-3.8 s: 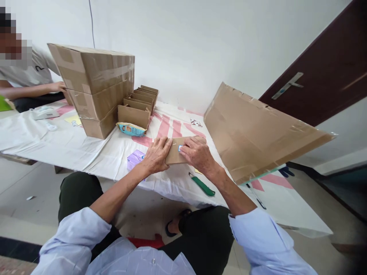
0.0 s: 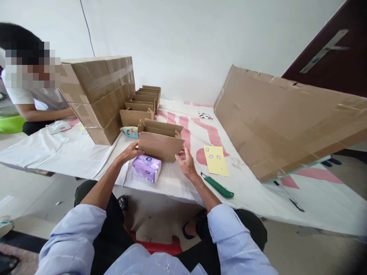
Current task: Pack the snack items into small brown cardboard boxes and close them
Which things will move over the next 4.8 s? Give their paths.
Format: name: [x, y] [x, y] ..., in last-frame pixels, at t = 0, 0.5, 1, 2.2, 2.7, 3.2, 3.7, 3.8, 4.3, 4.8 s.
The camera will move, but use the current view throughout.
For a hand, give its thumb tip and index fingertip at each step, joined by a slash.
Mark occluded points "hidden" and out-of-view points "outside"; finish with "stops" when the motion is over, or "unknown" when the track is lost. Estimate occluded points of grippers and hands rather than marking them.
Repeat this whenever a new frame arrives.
small brown cardboard box: [161, 142] [155, 146] [138, 142] [133, 137] [133, 137] [134, 133] [135, 126] [136, 124] [139, 116] [139, 115]
purple tissue pack: [147, 168] [147, 168] [147, 168] [150, 163] [148, 165] [161, 165] [159, 168] stops
small brown cardboard box: [136, 116] [136, 116] [136, 116] [136, 116] [136, 116] [136, 119] [137, 113] [139, 111] [141, 106] [142, 104]
left hand: [145, 152]/[147, 143] [143, 152]/[142, 147] [129, 152]/[125, 148] unknown
right hand: [175, 155]/[179, 143] [171, 160]/[174, 147] [158, 167]/[157, 152] [158, 158]/[151, 153] [152, 177]/[158, 154] [167, 175]/[171, 158] stops

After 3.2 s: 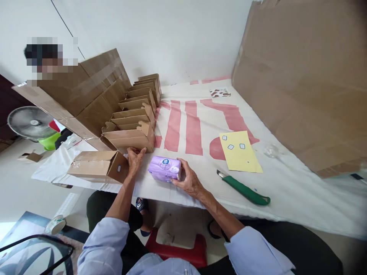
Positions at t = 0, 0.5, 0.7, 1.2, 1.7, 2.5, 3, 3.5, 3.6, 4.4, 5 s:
small brown cardboard box: [130, 137] [132, 129] [134, 125] [137, 116] stops
purple tissue pack: [165, 168] [165, 170] [165, 170] [165, 170] [166, 169] [143, 127] stops
small brown cardboard box with tape: [99, 166] [99, 166] [99, 166] [99, 166] [99, 166] [99, 166] [99, 166] [106, 167] [105, 167] [118, 174] [128, 182]
green utility knife: [244, 189] [244, 189] [244, 189] [244, 189] [244, 189] [244, 189] [244, 189] [237, 184] [237, 183] [252, 183] [238, 175]
small brown cardboard box: [132, 120] [135, 114] [136, 110] [139, 104] stops
left hand: [145, 148]/[136, 150] [146, 138]/[137, 140] [147, 135]/[139, 136] [150, 125]/[144, 125] [158, 135]/[156, 131] [144, 129]/[138, 121] unknown
right hand: [173, 179]/[175, 159] [173, 181]/[174, 161] [173, 181]/[174, 161] [174, 181]/[175, 161] [173, 180]/[175, 161] [172, 177]/[174, 162] [182, 175]/[183, 171] [237, 186]/[239, 186] [239, 184]/[239, 182] [246, 182]/[245, 176] [238, 176]/[234, 170]

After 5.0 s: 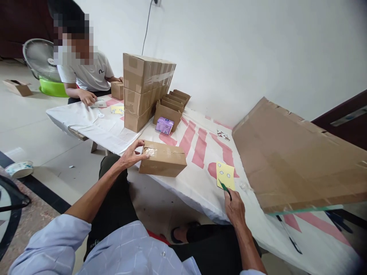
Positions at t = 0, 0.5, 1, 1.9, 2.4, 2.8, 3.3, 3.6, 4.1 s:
green utility knife: [226, 190] [174, 150] [158, 147] [206, 148] [199, 181] [204, 184] [212, 190] stops
left hand: [149, 155]/[145, 148] [149, 158]/[145, 149] [150, 160]/[145, 149] [148, 160]/[146, 150] [148, 165]/[148, 150] [147, 169]/[150, 155] [151, 164]/[152, 156] [153, 154]/[151, 157] [155, 149]/[153, 153]
right hand: [225, 191]/[222, 188] [178, 151]/[174, 152] [163, 147]/[160, 150] [209, 150]/[209, 152] [196, 179]/[196, 179] [179, 160]/[181, 149] [182, 160]/[178, 156] [180, 159]/[177, 154] [177, 160]/[183, 149]

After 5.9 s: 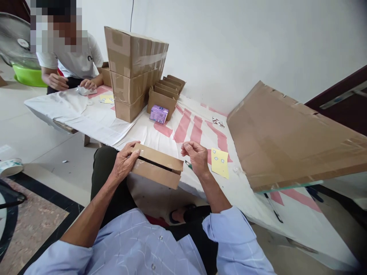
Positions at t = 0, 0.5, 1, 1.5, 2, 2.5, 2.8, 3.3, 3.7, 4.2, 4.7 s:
small brown cardboard box with tape: [157, 166] [158, 163] [159, 158] [158, 159] [157, 158] [161, 157] stops
clear tape strip: [182, 151] [185, 158] hidden hidden hidden hidden hidden hidden hidden [185, 162] [187, 161]
left hand: [140, 150]/[140, 157] [145, 141]/[147, 146] [141, 139]/[146, 141] [139, 141]/[147, 141] [139, 141]/[148, 141] [141, 140]/[148, 141] [142, 141]/[148, 141] [141, 141]/[148, 141] [141, 140]/[148, 140] [143, 139]/[147, 138] [156, 160]/[153, 140]
right hand: [183, 142]/[182, 147] [187, 158]/[184, 161] [178, 161]/[174, 163] [152, 147]/[150, 151] [149, 149]/[148, 155] [143, 158]/[143, 165] [150, 150]/[147, 152] [148, 149]/[147, 156] [150, 153]/[150, 159] [185, 158]/[183, 158] [191, 155]/[185, 159]

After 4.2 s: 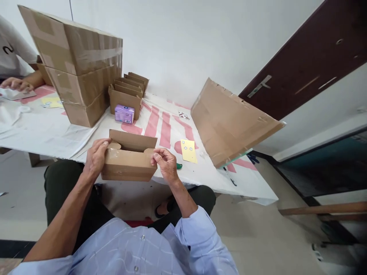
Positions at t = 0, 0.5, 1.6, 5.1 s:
clear tape strip: [154, 156] [155, 155] [144, 164] [212, 157]
left hand: [107, 142]/[112, 140] [126, 160]/[120, 140] [145, 161]/[143, 166] unknown
right hand: [152, 152]/[153, 153] [157, 148]/[153, 154] [157, 158]/[146, 161] [208, 155]/[207, 160]

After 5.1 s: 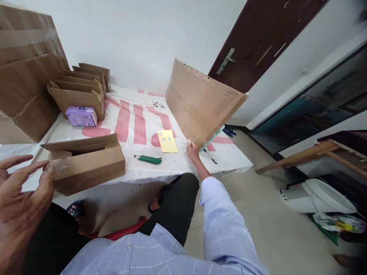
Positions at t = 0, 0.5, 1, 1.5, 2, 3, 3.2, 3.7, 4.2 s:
small brown cardboard box with tape: [86, 165] [86, 165] [86, 165] [86, 165] [86, 165] [86, 165] [86, 165] [95, 156] [112, 143]
right hand: [185, 141]/[185, 146] [120, 203]/[113, 209] [126, 183]/[105, 172] [106, 186]/[95, 163] [103, 181]/[89, 181] [188, 144]/[190, 140] [189, 150]/[189, 146] [129, 163]/[134, 145] [123, 158]/[131, 151]

